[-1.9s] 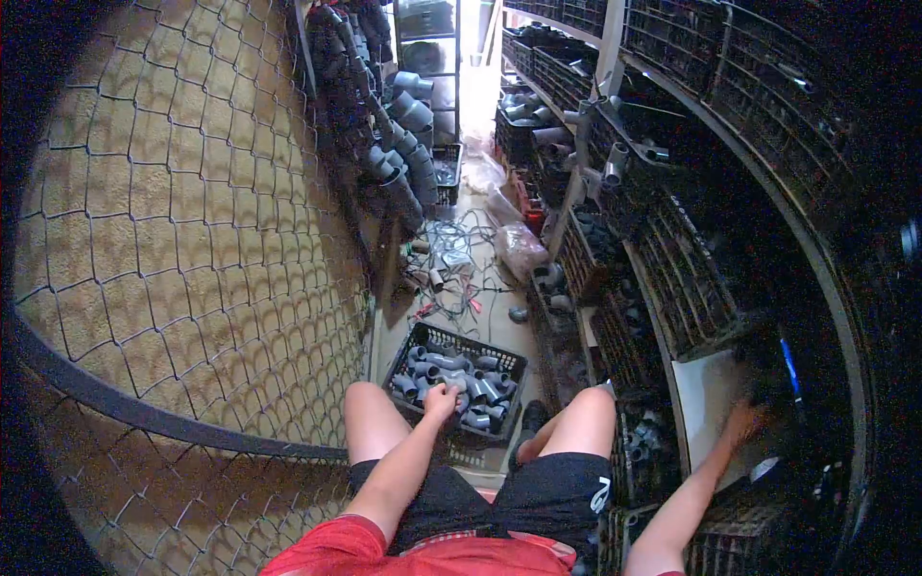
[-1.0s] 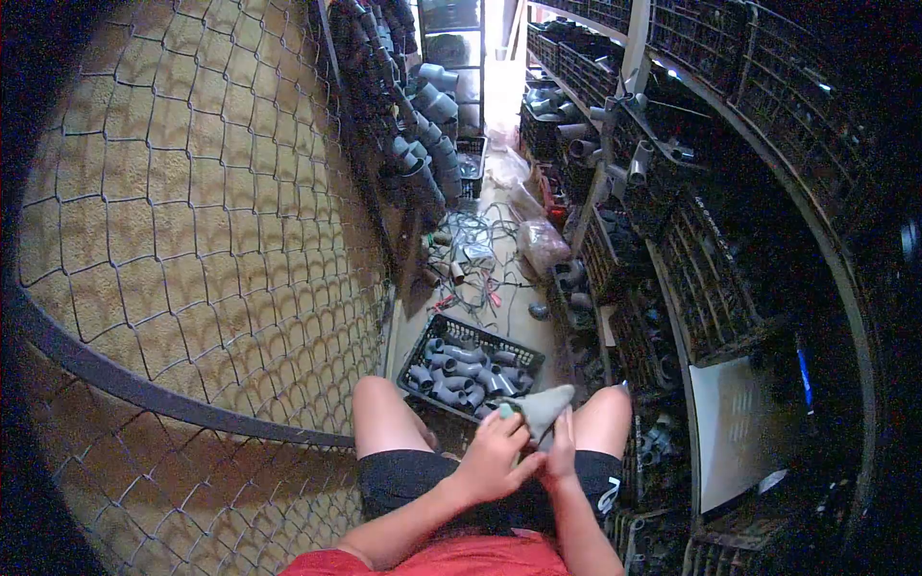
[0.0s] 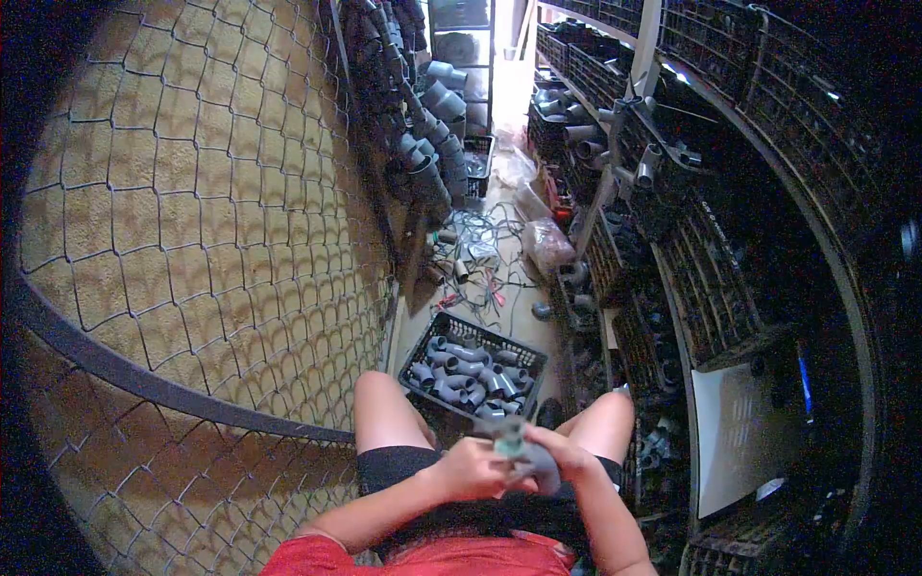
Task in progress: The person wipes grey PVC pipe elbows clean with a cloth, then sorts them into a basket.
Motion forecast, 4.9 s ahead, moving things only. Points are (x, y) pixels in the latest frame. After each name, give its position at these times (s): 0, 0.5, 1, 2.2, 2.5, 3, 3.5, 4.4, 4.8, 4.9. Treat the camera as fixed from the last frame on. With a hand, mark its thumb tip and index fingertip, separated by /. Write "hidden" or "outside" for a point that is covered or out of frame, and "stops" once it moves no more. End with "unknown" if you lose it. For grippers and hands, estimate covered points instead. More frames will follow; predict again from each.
green-grey wiping cloth: (506, 439) (517, 419) (537, 429) (503, 440) (509, 430) (487, 413) (467, 380) (501, 382) (525, 438) (507, 431)
grey PVC pipe elbow: (536, 464) (550, 422) (557, 423) (531, 438) (526, 445) hidden hidden hidden hidden hidden
grey PVC pipe elbow: hidden hidden hidden hidden hidden hidden hidden (662, 444) (572, 429) (554, 438)
left hand: (523, 482)/(526, 468) (517, 451)/(518, 434) (517, 459)/(523, 439) (532, 462)/(537, 441) (512, 463)/(507, 449) (489, 407)/(493, 414) (468, 373)/(471, 376) (520, 409)/(518, 398) (542, 468)/(548, 448) (527, 460)/(532, 437)
right hand: (526, 426)/(503, 437) (576, 397)/(551, 399) (578, 405)/(546, 403) (584, 404)/(571, 418) (559, 398)/(547, 423) (689, 386)/(685, 380) (764, 386)/(782, 389) (689, 446)/(678, 432) (620, 407)/(596, 404) (597, 405)/(570, 407)

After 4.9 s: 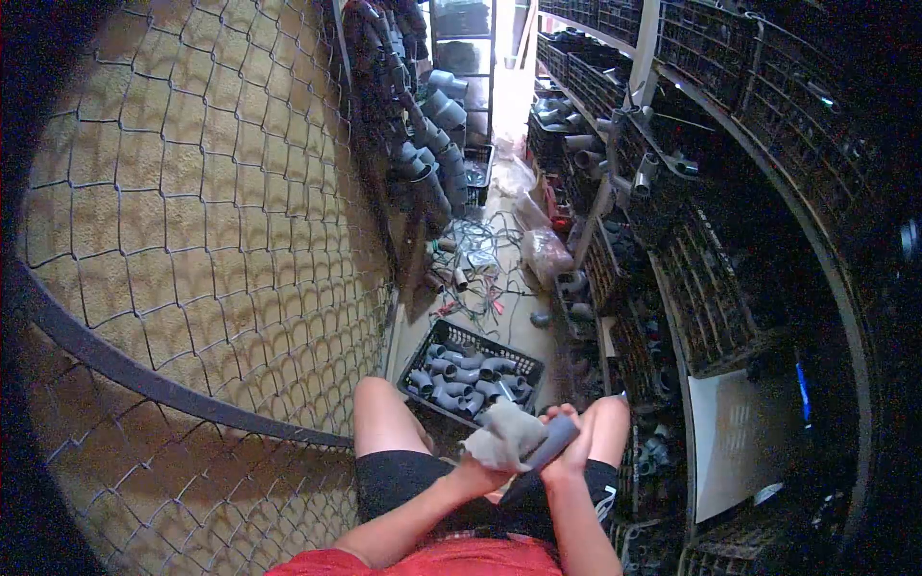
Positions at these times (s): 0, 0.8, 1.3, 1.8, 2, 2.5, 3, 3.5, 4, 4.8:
green-grey wiping cloth: (504, 436) (529, 453) (551, 458) (529, 459) (526, 462) (510, 465) (502, 457) (507, 448) (513, 438) (540, 426)
grey PVC pipe elbow: (550, 444) (546, 428) (540, 434) (545, 435) (529, 440) (531, 439) (517, 445) (503, 431) (519, 449) (546, 413)
left hand: (524, 465)/(529, 442) (523, 441)/(521, 419) (535, 463)/(529, 445) (530, 480)/(534, 453) (527, 476)/(533, 456) (511, 460)/(510, 444) (519, 473)/(520, 452) (511, 450)/(505, 423) (509, 437)/(512, 427) (532, 443)/(543, 404)
right hand: (594, 411)/(566, 412) (545, 416)/(559, 406) (556, 410)/(567, 408) (563, 414)/(564, 410) (548, 416)/(549, 412) (554, 415)/(552, 413) (541, 422)/(541, 418) (522, 431)/(523, 406) (509, 458)/(533, 406) (576, 402)/(551, 394)

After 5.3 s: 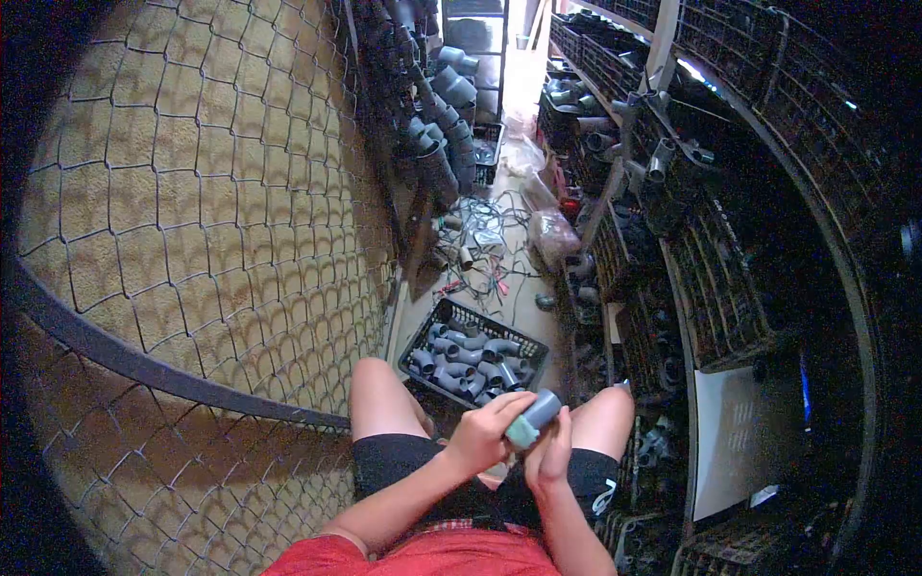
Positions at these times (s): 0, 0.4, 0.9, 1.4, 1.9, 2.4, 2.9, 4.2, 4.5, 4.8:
green-grey wiping cloth: (520, 433) (509, 437) (498, 400) (477, 367) (484, 372) (553, 433) hidden (508, 404) (506, 463) (519, 465)
grey PVC pipe elbow: hidden hidden hidden hidden (742, 430) (573, 444) (511, 452) (511, 425) (524, 412) (529, 413)
left hand: (519, 430)/(534, 395) (533, 442)/(531, 429) (498, 406)/(497, 404) (484, 373)/(484, 370) (491, 384)/(483, 372) (538, 457)/(548, 433) (517, 452)/(511, 426) (510, 420)/(510, 392) (522, 436)/(509, 387) (525, 443)/(509, 391)
right hand: (570, 405)/(543, 395) (550, 406)/(576, 383) (631, 395)/(637, 376) (756, 366)/(780, 366) (747, 439)/(748, 419) (587, 427)/(576, 424) (531, 443)/(526, 441) (515, 437)/(518, 402) (536, 413)/(535, 390) (549, 412)/(541, 390)

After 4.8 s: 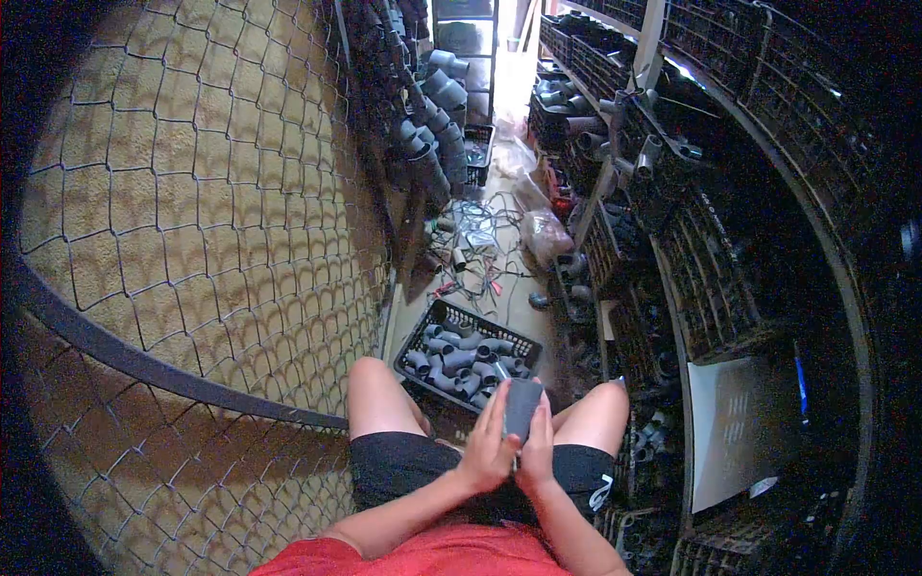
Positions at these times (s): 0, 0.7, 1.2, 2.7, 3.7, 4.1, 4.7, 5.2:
green-grey wiping cloth: (513, 458) (500, 462) (493, 464) (496, 394) (512, 427) (484, 427) (477, 434) (520, 427)
grey PVC pipe elbow: (521, 408) (521, 428) (513, 433) hidden hidden hidden hidden hidden
grey PVC pipe elbow: hidden hidden hidden hidden (532, 434) (517, 435) (513, 434) (526, 401)
left hand: (517, 436)/(502, 386) (509, 431)/(518, 402) (507, 439)/(514, 419) (490, 386)/(492, 370) (498, 443)/(510, 419) (498, 437)/(482, 418) (490, 443)/(488, 423) (506, 437)/(504, 424)
right hand: (542, 406)/(534, 385) (546, 401)/(540, 389) (521, 409)/(542, 384) (762, 395)/(774, 387) (545, 431)/(536, 418) (532, 431)/(524, 418) (526, 427)/(517, 415) (545, 404)/(542, 384)

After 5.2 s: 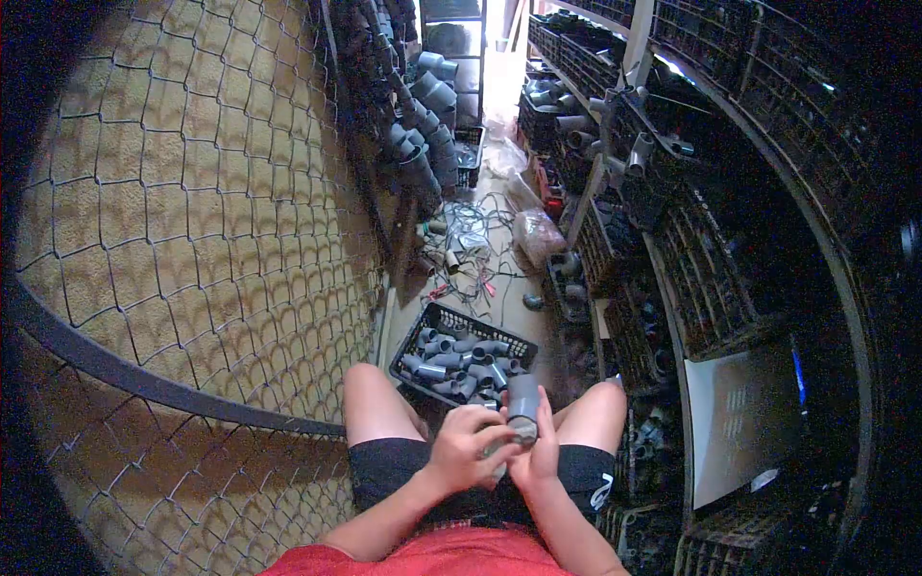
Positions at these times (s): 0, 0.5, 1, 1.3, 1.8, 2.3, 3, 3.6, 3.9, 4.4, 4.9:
green-grey wiping cloth: (519, 431) (494, 414) (524, 425) (528, 388) (503, 430) (498, 428) (459, 378) (412, 348) (398, 328) (412, 340) (408, 317)
grey PVC pipe elbow: (523, 403) (530, 406) (542, 398) (548, 400) (529, 408) (520, 423) hidden hidden hidden hidden hidden
left hand: (505, 440)/(503, 427) (495, 425)/(480, 404) (526, 426)/(515, 389) (522, 443)/(530, 404) (507, 430)/(514, 397) (514, 437)/(514, 411) (454, 361)/(453, 365) (411, 332)/(406, 334) (400, 333)/(397, 324) (411, 339)/(407, 335) (404, 320)/(402, 314)
right hand: (543, 406)/(539, 386) (546, 402)/(550, 374) (559, 396)/(547, 377) (578, 393)/(568, 371) (532, 397)/(545, 386) (530, 402)/(551, 380) (661, 426)/(665, 416) (536, 370)/(535, 364) (521, 379)/(526, 382) (519, 388)/(530, 389) (534, 375)/(542, 375)

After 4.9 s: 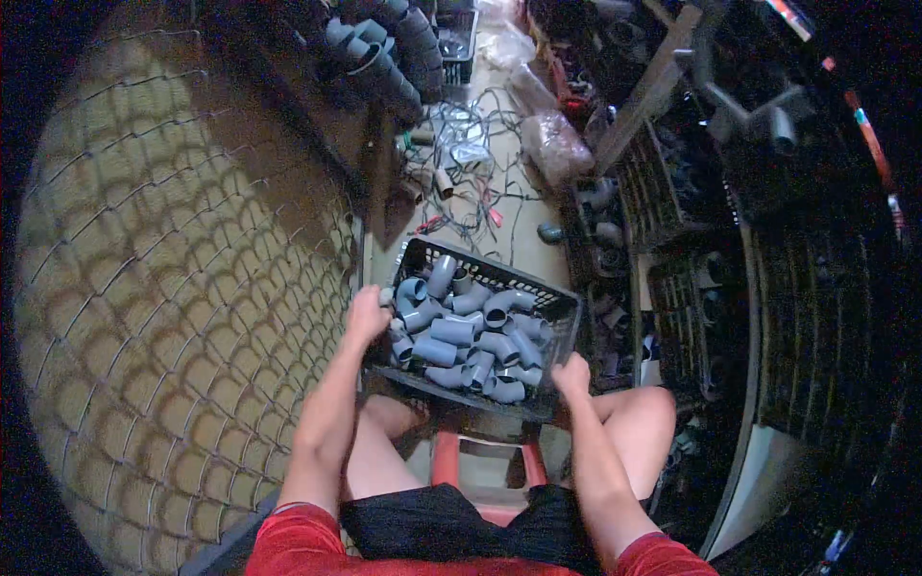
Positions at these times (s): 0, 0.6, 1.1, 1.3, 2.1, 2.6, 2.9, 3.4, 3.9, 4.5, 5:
green-grey wiping cloth: (388, 301) (248, 551) outside outside outside outside outside outside hidden hidden hidden
black plastic basket of large grey elbows: (473, 331) (574, 536) (617, 568) (640, 567) (712, 538) (751, 531) (772, 551) (799, 523) stops
dark plastic basket of small pipe fittings: (814, 331) (814, 331) (814, 331) (814, 331) (814, 331) (814, 331) (814, 331) (814, 331) (825, 297) (786, 324) (760, 339)
left hand: (382, 308)/(379, 297) (258, 540)/(248, 523) outside/(381, 556) outside outside outside outside outside/(782, 565) (870, 372)/(838, 313) (757, 417)/(756, 352) (670, 461)/(669, 366)
right hand: (558, 364)/(568, 362) outside outside outside (831, 508)/(845, 498) unknown

